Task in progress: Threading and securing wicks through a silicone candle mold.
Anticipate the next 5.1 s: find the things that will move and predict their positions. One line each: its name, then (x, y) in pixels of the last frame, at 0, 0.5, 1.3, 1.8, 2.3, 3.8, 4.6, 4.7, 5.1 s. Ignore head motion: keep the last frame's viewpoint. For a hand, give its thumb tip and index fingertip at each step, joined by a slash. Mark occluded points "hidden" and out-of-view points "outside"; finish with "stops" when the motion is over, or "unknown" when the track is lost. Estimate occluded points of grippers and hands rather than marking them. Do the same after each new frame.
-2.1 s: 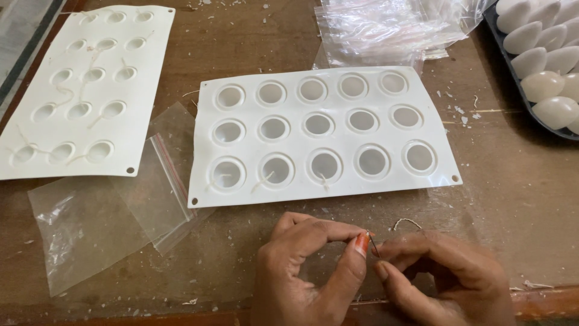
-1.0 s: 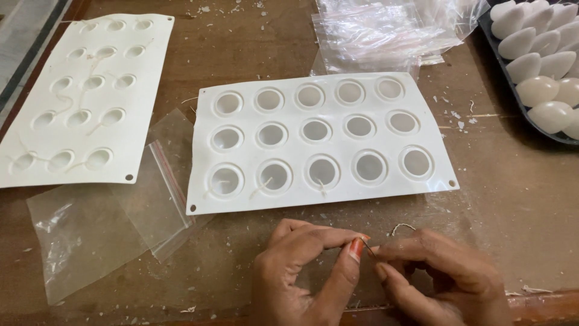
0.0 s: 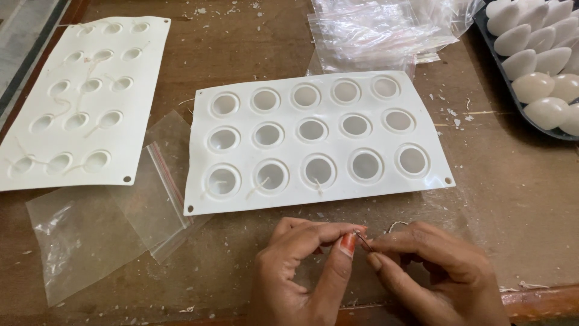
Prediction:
long metal needle: (370, 249) (371, 253) (370, 255) (368, 255) (365, 261) (366, 259) (431, 232) (429, 239) (415, 240)
short white cotton wick: (356, 232) (357, 235) (359, 236) (358, 236) (359, 241) (355, 238) (382, 251) (381, 253) (388, 265)
left hand: (350, 243)/(358, 229) (351, 248)/(357, 234) (350, 252)/(352, 239) (351, 253)/(353, 240) (349, 256)/(352, 245) (347, 255)/(350, 242) (377, 261)/(373, 252) (378, 263)/(373, 253) (384, 274)/(377, 265)
right hand: (378, 265)/(373, 248) (382, 269)/(379, 251) (380, 275)/(376, 251) (379, 275)/(375, 255) (375, 284)/(373, 259) (377, 281)/(373, 256) (399, 260)/(395, 238) (395, 259)/(391, 242) (401, 256)/(399, 261)

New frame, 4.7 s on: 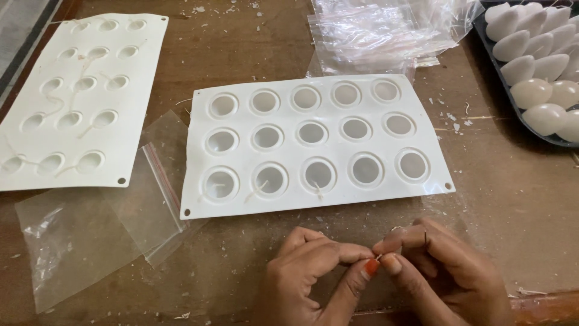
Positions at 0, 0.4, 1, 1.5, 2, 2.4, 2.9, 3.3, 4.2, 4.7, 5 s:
long metal needle: (426, 243) (412, 244) (413, 238) (399, 253) (416, 232) (401, 235) (425, 247) (422, 246) (395, 261) (382, 268) (385, 266)
short white cotton wick: (378, 257) (385, 270) (379, 259) (372, 249) (378, 252) (381, 261) (380, 261) (376, 264) (363, 248) stops
left hand: (376, 268)/(370, 257) (381, 279)/(374, 269) (378, 274)/(371, 264) (364, 262)/(361, 252) (366, 271)/(364, 257) (371, 275)/(371, 262) (369, 276)/(366, 261) (379, 278)/(372, 263) (352, 258)/(353, 251) stops
right hand: (392, 263)/(388, 245) (398, 260)/(396, 265) (398, 252)/(396, 263) (400, 264)/(402, 237) (409, 260)/(405, 233) (394, 258)/(392, 248) (395, 270)/(394, 248) (393, 265)/(389, 252) (401, 275)/(409, 247) (394, 287)/(393, 267) (398, 286)/(394, 265)

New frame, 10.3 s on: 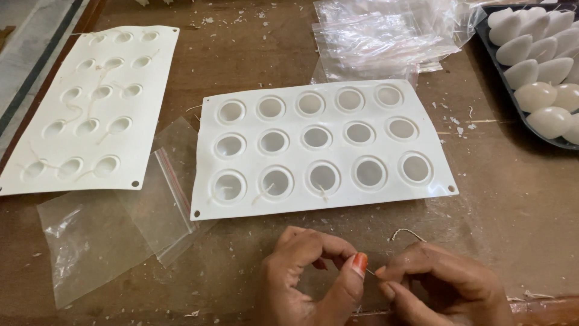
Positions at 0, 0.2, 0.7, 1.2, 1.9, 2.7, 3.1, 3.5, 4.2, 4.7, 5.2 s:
long metal needle: (384, 280) (383, 282) (392, 288) (399, 277) (439, 273) (463, 252) (457, 251) (458, 249) (452, 245) (450, 250) (459, 256)
short white cotton wick: hidden hidden hidden (363, 265) (377, 258) (383, 259) (390, 250) (389, 250) (384, 267) (386, 266) (387, 292)
left hand: (359, 268)/(354, 263) (358, 270)/(352, 265) (358, 270)/(355, 264) (346, 251)/(346, 245) (378, 262)/(375, 246) (397, 281)/(374, 238) (388, 273)/(378, 255) (389, 280)/(378, 254) (400, 286)/(387, 253) (394, 275)/(385, 259) (394, 276)/(386, 267)
right hand: (390, 292)/(389, 276) (389, 297)/(390, 279) (393, 295)/(396, 275) (404, 288)/(409, 277) (425, 274)/(425, 260) (453, 254)/(447, 247) (451, 253)/(447, 244) (453, 253)/(449, 242) (442, 251)/(437, 241) (444, 256)/(437, 244) (450, 257)/(449, 254)

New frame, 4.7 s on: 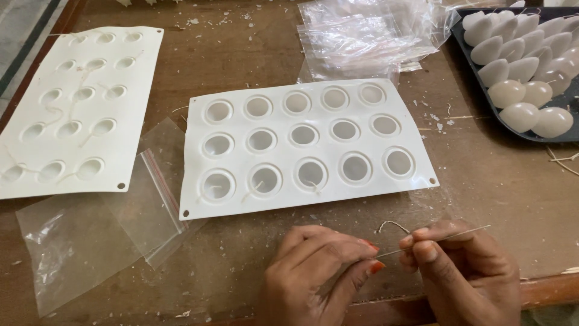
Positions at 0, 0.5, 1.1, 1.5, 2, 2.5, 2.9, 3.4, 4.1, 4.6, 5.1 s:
white silicone candle mold: (303, 144) (303, 144) (303, 144) (303, 144) (292, 151) (295, 158) (299, 162) (302, 159) (304, 164) (301, 167) (307, 169)
long metal needle: (432, 242) (439, 247) (441, 248) (486, 224) (442, 225) (364, 217) (368, 220) (366, 218) (357, 201) (366, 217) (353, 166)
short white cotton wick: (372, 258) (373, 283) (397, 268) (412, 258) (430, 255) (377, 290) (383, 294) (382, 291) (367, 268) (369, 267) (356, 249)
left hand: (379, 266)/(370, 251) (379, 268)/(372, 259) (378, 274)/(375, 266) (387, 262)/(356, 198) (342, 158)/(336, 157) (338, 148)/(332, 151) (337, 148)/(338, 150) (340, 151)/(341, 150) (347, 169)/(352, 157) (348, 170)/(354, 159) (351, 195)/(363, 188)
right hand: (426, 248)/(420, 236) (431, 248)/(431, 245) (432, 251)/(434, 240) (483, 226)/(481, 223) (436, 233)/(433, 228) (370, 234)/(366, 223) (373, 236)/(370, 228) (370, 234)/(365, 226) (358, 213)/(353, 208) (374, 247)/(366, 236) (363, 226)/(359, 219)

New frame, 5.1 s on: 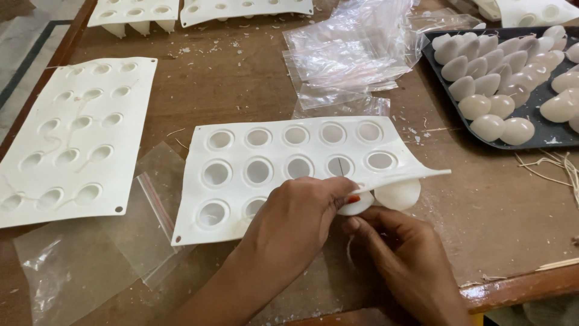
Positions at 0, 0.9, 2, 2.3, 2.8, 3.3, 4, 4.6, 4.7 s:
white silicone candle mold: (299, 176) (297, 179) (301, 182) (299, 184) (302, 178) (305, 173) (310, 179) (313, 178) (314, 175)
long metal needle: (343, 172) hidden (358, 159) (387, 134) hidden hidden (362, 170) hidden hidden
short white cotton wick: (349, 251) hidden (345, 224) hidden hidden hidden hidden hidden hidden
left hand: (341, 199)/(352, 191) (345, 207)/(354, 205) (348, 204)/(355, 200) (347, 240)/(347, 232) (345, 239)/(346, 224) (359, 213)/(353, 196) (366, 218)/(360, 196) (347, 236)/(350, 235) (350, 239)/(351, 235)
right hand: (355, 228)/(351, 222) (347, 165)/(353, 168) (361, 127)/(360, 123) (398, 98)/(389, 102) (370, 216)/(355, 194) (364, 185)/(355, 179) (365, 194)/(358, 192) (363, 217)/(351, 213) (368, 217)/(356, 215)

